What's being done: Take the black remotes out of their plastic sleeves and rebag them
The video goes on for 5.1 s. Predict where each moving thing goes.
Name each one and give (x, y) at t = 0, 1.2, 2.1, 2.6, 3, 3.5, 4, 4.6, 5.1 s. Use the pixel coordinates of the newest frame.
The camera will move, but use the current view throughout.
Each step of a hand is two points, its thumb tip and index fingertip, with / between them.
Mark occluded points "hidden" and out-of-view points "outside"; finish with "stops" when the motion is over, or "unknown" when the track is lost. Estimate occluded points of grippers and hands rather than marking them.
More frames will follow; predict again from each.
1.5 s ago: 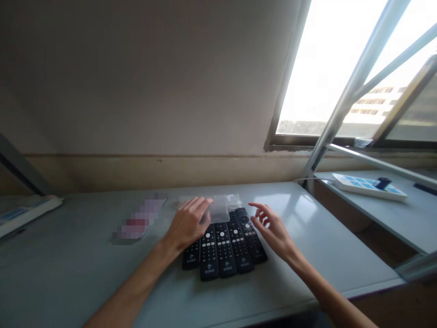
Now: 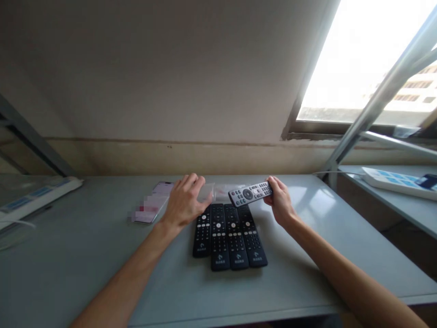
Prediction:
black remote control: (251, 193) (237, 202) (233, 199) (196, 209) (214, 190) (242, 198) (281, 213) (288, 223) (284, 208)
clear plastic sleeve: (181, 199) (194, 209) (214, 202) (205, 208) (225, 189) (253, 194) (279, 207) (286, 217) (285, 204)
left hand: (209, 193)/(205, 190) (217, 206)/(218, 199) (212, 203)/(214, 198) (217, 206)/(218, 201) (200, 192)/(202, 189) (235, 206)/(226, 188) (219, 196)/(219, 185) (216, 198)/(224, 188) (218, 199)/(225, 189)
right hand: (267, 178)/(269, 187) (259, 189)/(260, 199) (256, 187)/(263, 196) (239, 207)/(232, 212) (265, 184)/(262, 188) (258, 188)/(251, 192) (266, 184)/(270, 194) (272, 193)/(272, 185) (280, 185)/(283, 177)

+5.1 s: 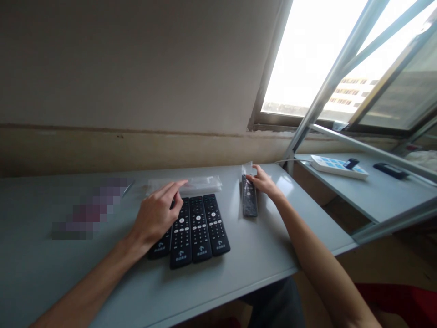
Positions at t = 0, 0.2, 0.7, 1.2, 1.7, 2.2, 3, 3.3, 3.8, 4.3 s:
black remote control: (249, 196) (250, 197) (253, 202) (256, 194) (258, 194) (262, 198) stops
clear plastic sleeve: (249, 192) (249, 193) (251, 199) (263, 201) (267, 208) stops
clear plastic sleeve: hidden hidden hidden hidden hidden (181, 186) (192, 166) (178, 160) (138, 207) (162, 193)
left hand: (179, 193)/(188, 183) (179, 194)/(188, 183) (178, 193)/(188, 184) (179, 195)/(189, 188) (177, 195)/(188, 191) (172, 194)/(181, 190) (171, 190)/(178, 193) (175, 187)/(179, 187) (179, 190)/(175, 164) (144, 185)/(155, 159)
right hand: (246, 175)/(250, 167) (247, 179)/(247, 167) (253, 187)/(242, 193) (260, 201)/(254, 184) (260, 200)/(257, 180) (198, 192)/(196, 182) (212, 177)/(213, 160) (204, 183)/(208, 157) (186, 213)/(179, 182) (190, 201)/(180, 208)

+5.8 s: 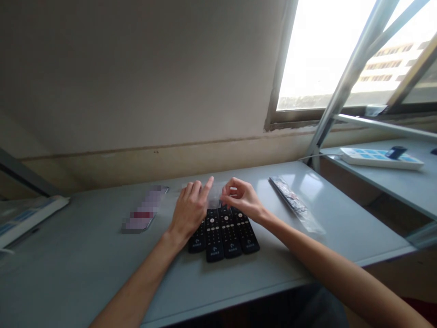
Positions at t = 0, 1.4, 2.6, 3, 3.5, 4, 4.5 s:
black remote control: (244, 229) (244, 229) (244, 225) (257, 204) (239, 180) (239, 186) (239, 185)
clear plastic sleeve: (195, 197) (198, 198) (192, 204) (188, 202) (185, 199) (190, 204) (185, 206)
left hand: (203, 196)/(212, 178) (194, 201)/(214, 178) (216, 202)/(216, 192) (211, 196)/(210, 192) (203, 192)/(202, 192) (209, 196)/(210, 192) (204, 195)/(206, 194)
right hand: (218, 200)/(230, 196) (216, 200)/(214, 194) (249, 245)/(245, 212) (273, 198)/(269, 188) (259, 155)/(254, 156) (260, 166)/(257, 168) (264, 166)/(260, 168)

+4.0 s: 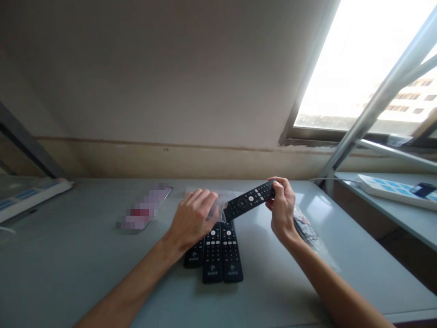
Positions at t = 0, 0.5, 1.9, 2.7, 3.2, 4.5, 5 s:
black remote control: (249, 200) (250, 200) (243, 203) (228, 202) (190, 215) (212, 207) (239, 197)
clear plastic sleeve: (195, 212) (189, 213) (190, 214) (185, 205) (195, 213) (224, 200) (248, 192)
left hand: (215, 206)/(217, 202) (210, 204)/(212, 203) (215, 212)/(219, 200) (196, 204)/(208, 191) (206, 209)/(213, 205) (212, 208)/(218, 182) (216, 209)/(226, 184)
right hand: (275, 182)/(269, 183) (279, 184)/(274, 184) (275, 188)/(269, 190) (250, 196)/(253, 195) (225, 218)/(223, 215) (225, 214)/(224, 215) (256, 186)/(250, 188)

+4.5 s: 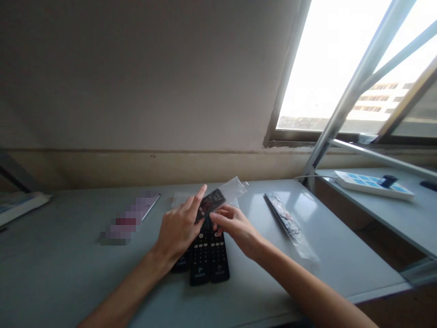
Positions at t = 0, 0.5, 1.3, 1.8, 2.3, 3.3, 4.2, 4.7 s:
black remote control: (197, 210) (223, 199) (261, 202) (261, 209) (268, 215) stops
clear plastic sleeve: (208, 203) (232, 193) (266, 195) (269, 210) (272, 223) (273, 224) (277, 227) (277, 227)
clear plastic sleeve: hidden hidden (203, 200) (203, 200) (203, 200) (203, 200) (203, 203) (193, 185)
left hand: (200, 212)/(204, 186) (203, 212)/(211, 188) (197, 208)/(205, 191) (200, 212)/(207, 205) (201, 212)/(207, 204) (201, 213)/(208, 209) (196, 211)/(203, 208) (202, 206)/(203, 192)
right hand: (210, 217)/(210, 218) (238, 188)/(234, 190) (264, 189)/(267, 189) (278, 204)/(274, 210) (273, 223)/(264, 219) (252, 238)/(257, 217) (228, 198)/(228, 203) (209, 222)/(201, 211)

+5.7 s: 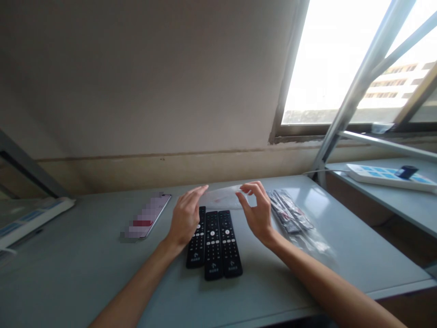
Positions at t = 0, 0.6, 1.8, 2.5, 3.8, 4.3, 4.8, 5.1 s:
clear plastic sleeve: (220, 197) (209, 199) (199, 203) (195, 203) (196, 210) (195, 212) (196, 204) (189, 206)
left hand: (195, 202)/(208, 188) (182, 203)/(196, 188) (195, 204)/(207, 194) (194, 203)/(207, 191) (211, 209)/(218, 197) (215, 213)/(220, 203) (208, 204)/(206, 200) (198, 201)/(199, 195)
right hand: (240, 193)/(241, 191) (237, 196)/(236, 202) (226, 209)/(218, 208) (223, 216)/(210, 210) (222, 207)/(222, 210) (215, 216)/(215, 206) (228, 218)/(229, 210) (231, 230)/(224, 207)

